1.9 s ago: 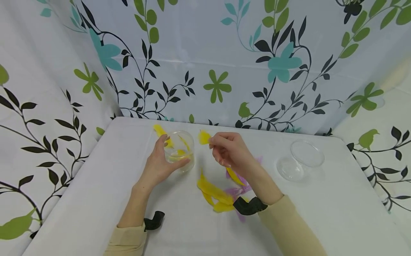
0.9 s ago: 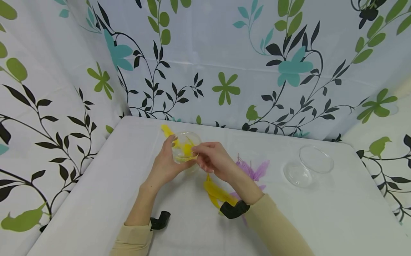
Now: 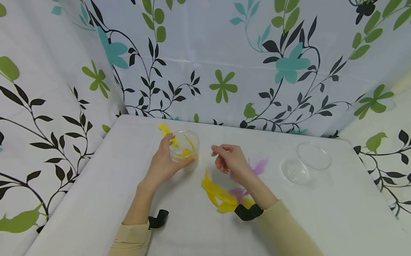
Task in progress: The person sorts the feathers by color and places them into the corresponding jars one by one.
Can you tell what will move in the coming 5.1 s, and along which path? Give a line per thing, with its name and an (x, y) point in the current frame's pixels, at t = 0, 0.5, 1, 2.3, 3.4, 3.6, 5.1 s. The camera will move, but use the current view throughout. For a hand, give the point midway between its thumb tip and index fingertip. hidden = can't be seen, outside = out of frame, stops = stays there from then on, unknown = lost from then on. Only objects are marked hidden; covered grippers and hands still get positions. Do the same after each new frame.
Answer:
yellow feather: (238, 174) (238, 174) (238, 173) (237, 159) (202, 143) (192, 146) hidden
right hand: (209, 151) (235, 162) (244, 178) (243, 172) (212, 151) (203, 151) (213, 159)

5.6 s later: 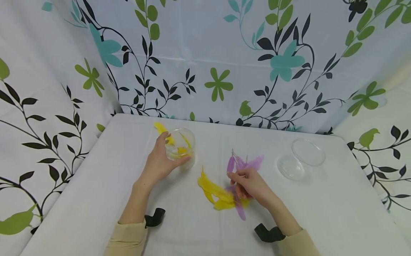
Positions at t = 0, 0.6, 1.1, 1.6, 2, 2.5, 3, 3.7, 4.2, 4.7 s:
yellow feather: (215, 190) (215, 190) (216, 190) (218, 176) (218, 149) (189, 139) (181, 142) (181, 149) stops
right hand: (226, 179) (233, 195) (234, 203) (239, 191) (237, 167) (209, 152) (198, 148) (189, 147) (207, 155) (236, 179)

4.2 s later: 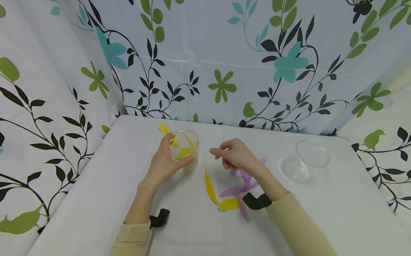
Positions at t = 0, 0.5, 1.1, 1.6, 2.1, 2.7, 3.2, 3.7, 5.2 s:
yellow feather: (232, 205) (232, 205) (232, 205) (238, 200) (235, 182) (215, 143) (189, 149) (186, 151) (185, 151)
right hand: (211, 156) (240, 180) (253, 197) (252, 198) (249, 184) (230, 153) (200, 151) (192, 148) (203, 173)

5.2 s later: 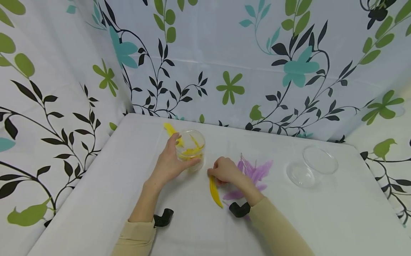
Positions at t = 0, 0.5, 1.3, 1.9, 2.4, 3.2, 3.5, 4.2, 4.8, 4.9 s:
yellow feather: (215, 191) (218, 185) (206, 140) (198, 145) (195, 148) hidden hidden hidden hidden hidden
yellow feather: (172, 132) (172, 132) (172, 132) (172, 132) (172, 132) (172, 132) (172, 132) (173, 134) (177, 133) (181, 129)
clear plastic jar: (191, 150) (191, 150) (191, 150) (191, 150) (191, 150) (187, 153) (180, 154) (175, 156) stops
left hand: (185, 146) (186, 146) (185, 146) (185, 146) (186, 146) (181, 147) (175, 148) (169, 150) stops
right hand: (208, 175) (211, 165) (211, 122) (202, 131) (196, 140) (201, 137) (190, 146) (183, 146) (185, 143) (188, 141)

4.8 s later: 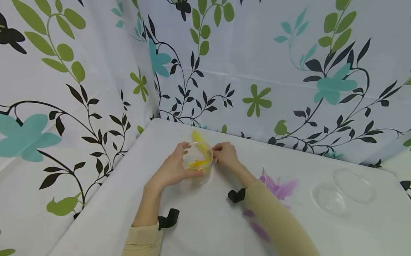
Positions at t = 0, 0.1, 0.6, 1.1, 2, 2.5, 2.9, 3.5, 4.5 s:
yellow feather: (200, 141) (205, 137) (219, 128) (209, 154) (200, 162) stops
clear plastic jar: (344, 192) (344, 192) (344, 192) (344, 192) (344, 192) (344, 192) (344, 192) (344, 187) (330, 189)
left hand: (193, 158) (194, 157) (196, 157) (197, 157) (197, 157) (197, 157) (198, 157) (198, 156) (264, 202)
right hand: (207, 151) (211, 149) (229, 143) (225, 165) (220, 165) (280, 165) (343, 175) (351, 180) (334, 182)

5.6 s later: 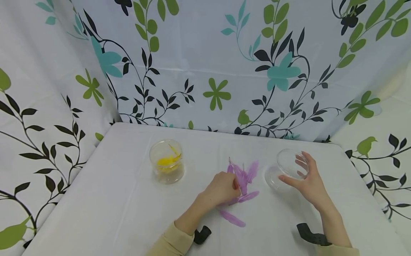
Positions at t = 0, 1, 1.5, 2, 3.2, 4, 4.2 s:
purple feather: (243, 183) (286, 159) (292, 169) (280, 183) stops
left hand: (233, 191) (262, 159) (276, 159) (256, 154) (227, 175) stops

